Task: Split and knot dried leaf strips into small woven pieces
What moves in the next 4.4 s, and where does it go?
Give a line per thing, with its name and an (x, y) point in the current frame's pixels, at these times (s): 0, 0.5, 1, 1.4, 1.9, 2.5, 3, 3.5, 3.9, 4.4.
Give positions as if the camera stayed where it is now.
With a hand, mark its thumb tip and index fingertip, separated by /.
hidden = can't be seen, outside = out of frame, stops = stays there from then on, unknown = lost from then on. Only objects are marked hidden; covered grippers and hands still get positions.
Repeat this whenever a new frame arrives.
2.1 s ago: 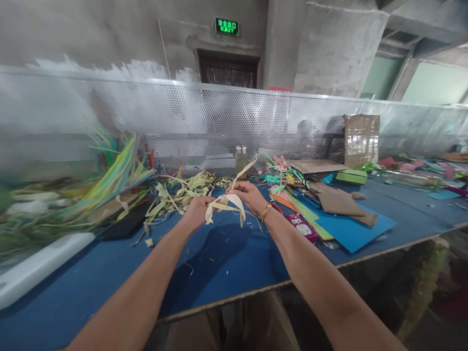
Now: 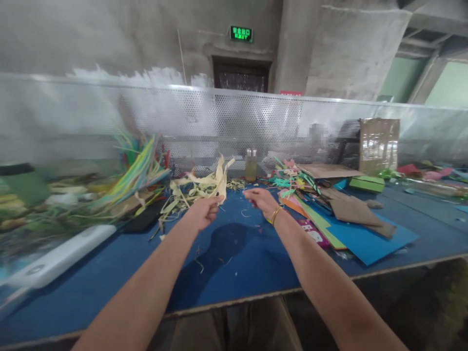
bunch of pale dried leaf strips: (221, 180) (237, 196) (248, 188) (242, 192) (244, 190) (242, 192) (243, 191) stops
left hand: (225, 198)/(215, 201) (233, 206)/(228, 211) (228, 196)/(233, 204) (241, 213)/(241, 215) (238, 207)/(241, 210) (238, 207)/(237, 209) (239, 208)/(239, 208) (238, 209)/(240, 208) (238, 201)/(240, 207) (239, 210)/(237, 213)
right hand: (244, 194)/(245, 194) (232, 202)/(235, 205) (243, 191)/(243, 193) (236, 198)/(236, 199) (242, 192)/(242, 193) (238, 195)/(238, 196) (240, 193)/(241, 195) (239, 194)/(241, 195) (238, 195)/(239, 196) (242, 191)/(246, 192)

